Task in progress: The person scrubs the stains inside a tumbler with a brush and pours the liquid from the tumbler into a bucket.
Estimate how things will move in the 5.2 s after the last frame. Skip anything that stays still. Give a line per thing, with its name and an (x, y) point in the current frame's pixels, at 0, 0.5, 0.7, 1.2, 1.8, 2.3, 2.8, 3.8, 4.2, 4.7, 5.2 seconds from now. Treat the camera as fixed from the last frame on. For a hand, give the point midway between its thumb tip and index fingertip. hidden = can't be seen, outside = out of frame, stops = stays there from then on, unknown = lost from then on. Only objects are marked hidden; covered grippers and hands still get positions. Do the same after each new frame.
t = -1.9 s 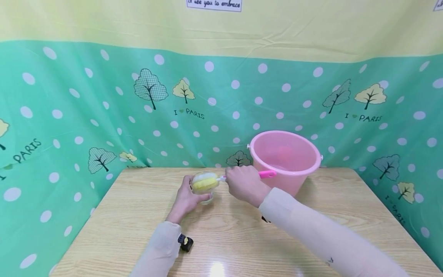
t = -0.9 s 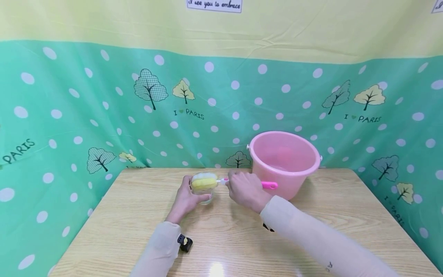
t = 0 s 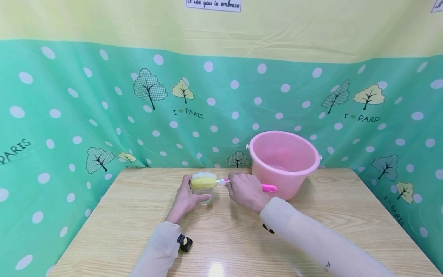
sponge brush with pink handle: (233, 183) (233, 184) (234, 183) (235, 183) (236, 184) (238, 185) (239, 187) (243, 190) (247, 190) (251, 193) (253, 197)
right hand: (226, 186) (226, 187) (227, 186) (228, 185) (230, 188) (231, 189) (232, 190) (235, 193) (240, 194) (246, 198) (248, 201)

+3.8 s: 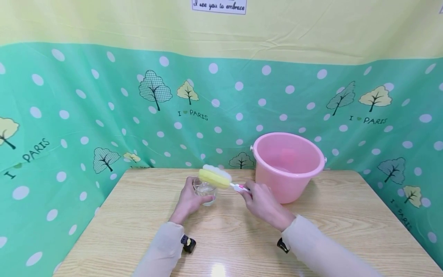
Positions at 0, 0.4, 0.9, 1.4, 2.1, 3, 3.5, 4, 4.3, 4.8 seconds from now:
sponge brush with pink handle: (246, 192) (250, 192) (254, 194) (257, 198) (257, 201) (255, 205) (254, 207) (253, 209) stops
right hand: (239, 194) (243, 195) (249, 199) (252, 203) (254, 204) (254, 208) (253, 210) (251, 213) stops

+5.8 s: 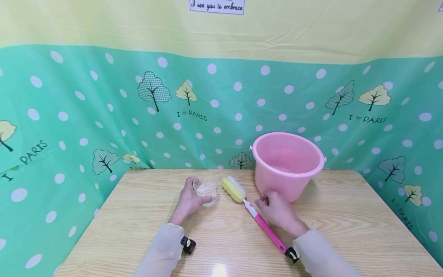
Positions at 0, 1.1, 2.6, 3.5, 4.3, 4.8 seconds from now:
right hand: (256, 205) (274, 203) (293, 188) (312, 173) (312, 168) (310, 168)

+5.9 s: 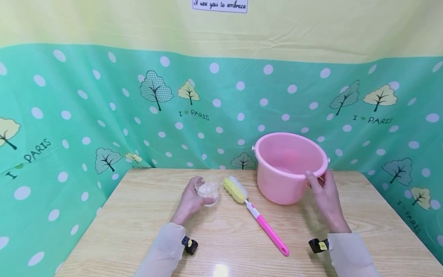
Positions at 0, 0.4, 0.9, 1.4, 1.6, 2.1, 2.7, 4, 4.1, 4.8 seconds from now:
clear glass tumbler: (208, 190) (208, 189) (208, 189) (209, 188) (209, 187) (210, 185) (211, 183) (224, 181) (226, 179) (236, 173)
left hand: (205, 190) (205, 190) (205, 188) (206, 187) (206, 186) (207, 184) (210, 183) (222, 181) (225, 180) (235, 173)

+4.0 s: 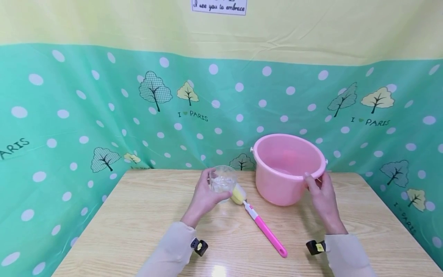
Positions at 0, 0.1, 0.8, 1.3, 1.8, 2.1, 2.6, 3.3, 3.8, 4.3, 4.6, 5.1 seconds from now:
clear glass tumbler: (222, 182) (224, 180) (235, 174) (239, 170) (244, 165) (246, 164) (249, 162) (249, 159) (250, 158) (252, 157) (252, 156) (255, 154)
left hand: (221, 182) (224, 181) (234, 174) (237, 169) (243, 165) (247, 164) (248, 160) (248, 158) (249, 157) (251, 156) (252, 154) (254, 153)

